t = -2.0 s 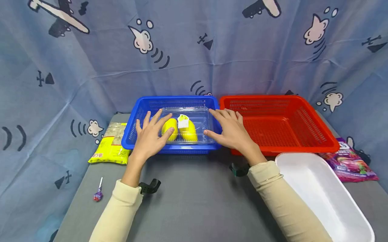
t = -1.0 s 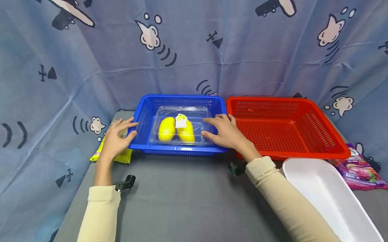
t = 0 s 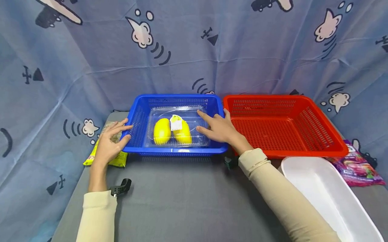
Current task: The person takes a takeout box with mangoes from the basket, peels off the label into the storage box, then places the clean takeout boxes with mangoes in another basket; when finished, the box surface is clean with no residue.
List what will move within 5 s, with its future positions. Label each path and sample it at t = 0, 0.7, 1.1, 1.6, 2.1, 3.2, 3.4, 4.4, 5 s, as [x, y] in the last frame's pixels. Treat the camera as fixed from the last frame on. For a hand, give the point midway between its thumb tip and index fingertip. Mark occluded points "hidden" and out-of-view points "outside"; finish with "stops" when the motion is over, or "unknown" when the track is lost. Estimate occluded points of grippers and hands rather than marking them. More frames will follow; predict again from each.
clear plastic takeout box with mangoes: [176, 126] [182, 122] [184, 121] [185, 120] [187, 118] [207, 122] [215, 126] [229, 162] [232, 186]
yellow and white label: [176, 123] [178, 121] [180, 118] [181, 116] [185, 114] [205, 114] [213, 117] [227, 154] [229, 180]
right hand: [204, 120] [207, 114] [209, 112] [211, 111] [217, 108] [242, 109] [251, 112] [267, 148] [271, 173]

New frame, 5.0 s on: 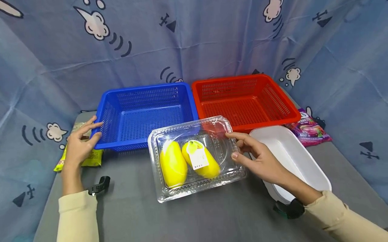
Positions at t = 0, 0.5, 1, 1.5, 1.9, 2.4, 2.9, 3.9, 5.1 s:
clear plastic takeout box with mangoes: [196, 158] [204, 166] [206, 171] [210, 170] [211, 170] [211, 170] [211, 170] [210, 171] hidden
yellow and white label: [197, 155] [202, 163] [204, 169] [208, 167] stops
left hand: [108, 127] [108, 127] [108, 127] [108, 127] [108, 126] [108, 126] [131, 120] [197, 159] unknown
right hand: [236, 145] [238, 155] [239, 160] [241, 162] [242, 162] [241, 161] [242, 149] [212, 155] [210, 159]

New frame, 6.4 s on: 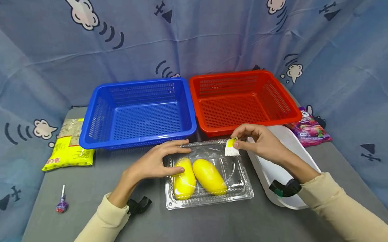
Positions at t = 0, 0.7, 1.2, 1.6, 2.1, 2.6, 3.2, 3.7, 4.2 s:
yellow and white label: [232, 147] [269, 149] [264, 150] [264, 149] [264, 150] [263, 151] [264, 151] stops
right hand: [240, 142] [278, 143] [272, 147] [268, 149] [267, 153] [271, 152] [272, 153] [270, 149] [284, 130]

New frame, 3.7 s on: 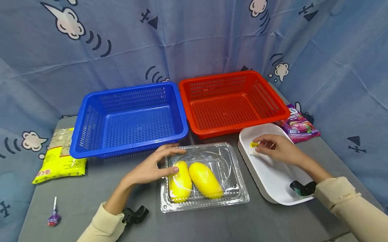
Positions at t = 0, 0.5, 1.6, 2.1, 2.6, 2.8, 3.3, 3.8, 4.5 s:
clear plastic takeout box with mangoes: [204, 177] [204, 176] [204, 200] [218, 186] [228, 140] [230, 123] [233, 96] [228, 95] [225, 106]
left hand: [188, 160] [188, 159] [194, 171] [199, 154] [204, 119] [207, 104] [212, 81] [213, 82] [214, 88]
right hand: [261, 147] [273, 127] [281, 109] stops

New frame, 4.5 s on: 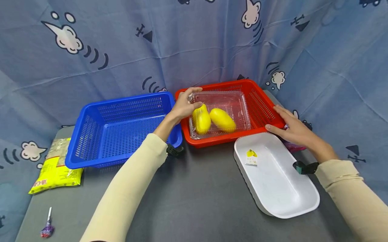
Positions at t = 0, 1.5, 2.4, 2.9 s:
left hand: [208, 97] [205, 107] [204, 105] [194, 99]

